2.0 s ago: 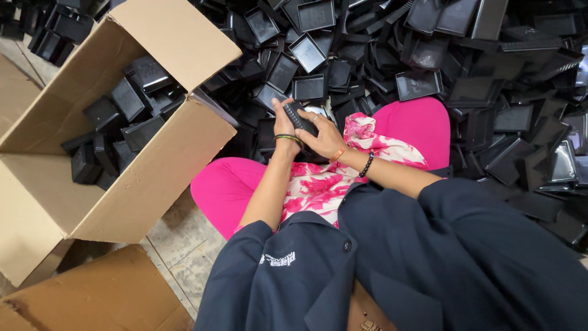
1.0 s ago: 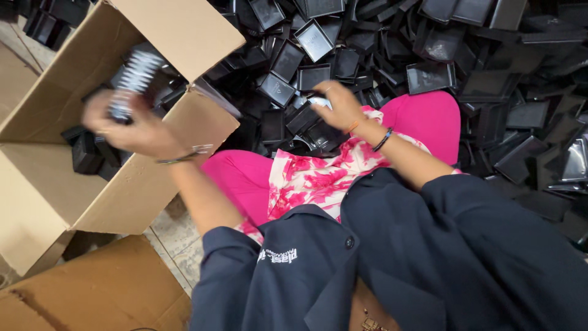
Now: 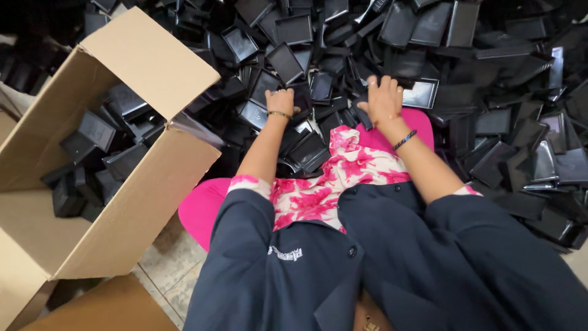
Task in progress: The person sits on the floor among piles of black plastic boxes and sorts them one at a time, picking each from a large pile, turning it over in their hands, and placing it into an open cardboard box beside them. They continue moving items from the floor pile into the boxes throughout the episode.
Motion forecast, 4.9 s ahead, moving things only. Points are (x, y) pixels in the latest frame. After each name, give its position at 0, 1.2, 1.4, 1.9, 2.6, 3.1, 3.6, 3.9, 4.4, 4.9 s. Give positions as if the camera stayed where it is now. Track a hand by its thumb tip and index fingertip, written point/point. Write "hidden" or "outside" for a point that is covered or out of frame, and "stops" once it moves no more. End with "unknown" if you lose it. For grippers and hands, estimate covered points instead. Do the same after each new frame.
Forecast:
black plastic case: (296, 97) (285, 127) (275, 131) (145, 132) (105, 118) stops
black plastic case: hidden hidden hidden hidden (347, 101) (331, 100) (285, 133) (284, 136) (284, 133) (67, 146)
black plastic case half: (254, 117) (254, 117) (254, 117) (254, 117) (259, 115) (258, 116) (275, 145) (274, 147) (279, 142) (63, 158)
left hand: (300, 110)/(292, 91) (266, 123)/(268, 108) (275, 128)/(264, 113) (136, 136)/(106, 135) (276, 124)/(256, 105) (253, 90)/(253, 92) (252, 123)/(287, 127) (247, 126)/(265, 110) (258, 125)/(258, 132) (121, 136)/(78, 146)
right hand: (359, 105)/(372, 80) (282, 140)/(285, 115) (281, 149)/(279, 118) (294, 117)/(285, 101) (347, 95)/(348, 85) (327, 116)/(337, 89) (292, 156)/(282, 130) (281, 160)/(277, 133) (286, 147)/(287, 135) (319, 117)/(318, 106)

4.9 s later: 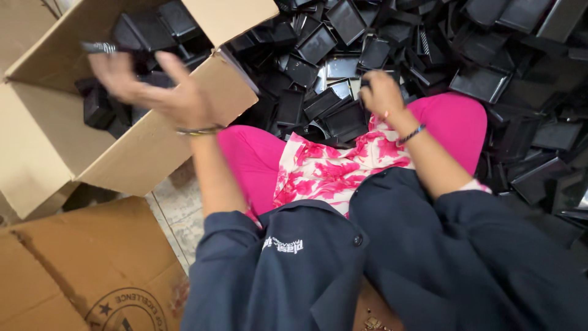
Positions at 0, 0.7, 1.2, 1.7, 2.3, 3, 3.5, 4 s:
black plastic case: (106, 53) (108, 68) stops
black plastic case: hidden (308, 35) (314, 73) (292, 103) (325, 82) (330, 104) (320, 106) hidden
black plastic case half: hidden (372, 61) (350, 74) (342, 72) (330, 79) (333, 105) (320, 104) hidden
left hand: (163, 52)/(120, 51) (329, 54)/(316, 36) (292, 65)/(305, 46) (265, 83)/(288, 77) (324, 73)/(325, 71) (310, 87)/(316, 67) (322, 110)/(312, 96) unknown
right hand: (363, 88)/(365, 76) (374, 70)/(383, 55) (339, 83)/(375, 66) (345, 78)/(340, 47) (331, 93)/(348, 66) (319, 120)/(329, 92) (332, 117)/(334, 104) (346, 103)/(350, 89)

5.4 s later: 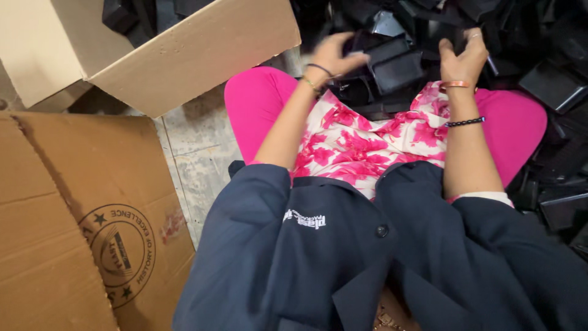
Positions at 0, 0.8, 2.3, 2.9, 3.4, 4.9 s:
open cardboard box: (147, 32) (147, 32) (147, 32) (147, 32) (147, 32) (159, 21)
black plastic case half: hidden (330, 66) (360, 59) (358, 68) (358, 74) hidden
black plastic case: (454, 39) (441, 26) (419, 46) (379, 62) (364, 73) hidden
left hand: (365, 60)/(350, 32) (314, 79)/(306, 67) (350, 31)/(356, 23) (360, 41)/(370, 34) (342, 32)/(370, 30) (239, 43)/outside
right hand: (443, 38)/(458, 33) (420, 37)/(433, 34) (410, 41)/(431, 28) (365, 95)/(384, 76) (356, 87)/(375, 67) (362, 89)/(368, 73)

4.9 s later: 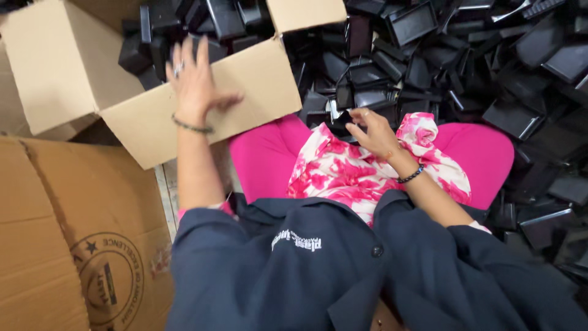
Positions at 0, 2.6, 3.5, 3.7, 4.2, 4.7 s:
open cardboard box: (170, 64) (192, 48) (210, 18) stops
black plastic case: hidden hidden (381, 99) (382, 100) (414, 107) (359, 92)
left hand: (239, 85)/(197, 40) (296, 46)/(279, 30) (337, 91)/(332, 78) (336, 99)/(330, 84) (327, 68)/(310, 56) (338, 75)/(343, 74)
right hand: (349, 125)/(353, 112) (348, 97)/(350, 78) (381, 112)/(405, 94) (381, 112)/(400, 93) (404, 117)/(423, 99) (355, 107)/(372, 86)

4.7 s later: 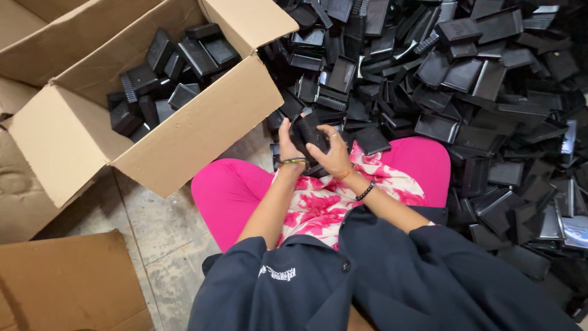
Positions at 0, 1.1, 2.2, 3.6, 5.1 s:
black plastic case: (311, 133) (301, 152) (162, 105) (162, 105) hidden
black plastic case: hidden hidden (377, 134) (312, 148) (160, 113)
left hand: (290, 123)/(294, 122) (292, 134)/(287, 139) (343, 99)/(345, 98) (288, 134)/(302, 122) (282, 150)/(281, 142)
right hand: (310, 146)/(320, 126) (310, 161)/(311, 151) (365, 140)/(379, 124) (308, 160)/(314, 136) (343, 119)/(348, 107)

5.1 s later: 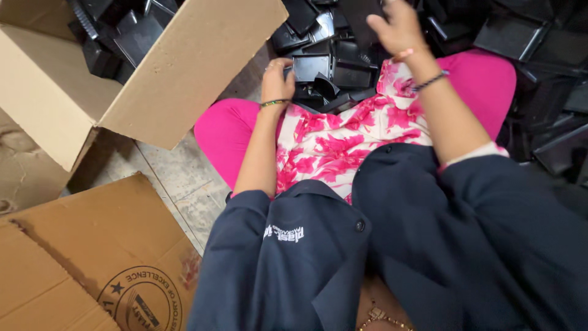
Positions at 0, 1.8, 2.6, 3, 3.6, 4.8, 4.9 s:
black plastic case: (310, 69) (321, 73) (320, 69) (224, 17) hidden hidden hidden
black plastic case half: (366, 18) outside (322, 66) (226, 15) hidden hidden hidden
black plastic case: hidden hidden hidden hidden (458, 7) (330, 59) (331, 63)
left hand: (294, 70)/(291, 60) (292, 39)/(323, 35) (283, 42)/(305, 44) (224, 30)/(201, 37) (334, 65)/(327, 48) (306, 36)/(317, 24) (304, 39)/(323, 35)
right hand: (371, 21)/outside (395, 42)/(413, 6) (329, 87)/(338, 62) (355, 58)/(363, 39) (448, 25)/(462, 8) (327, 74)/(336, 40) (326, 86)/(333, 48)

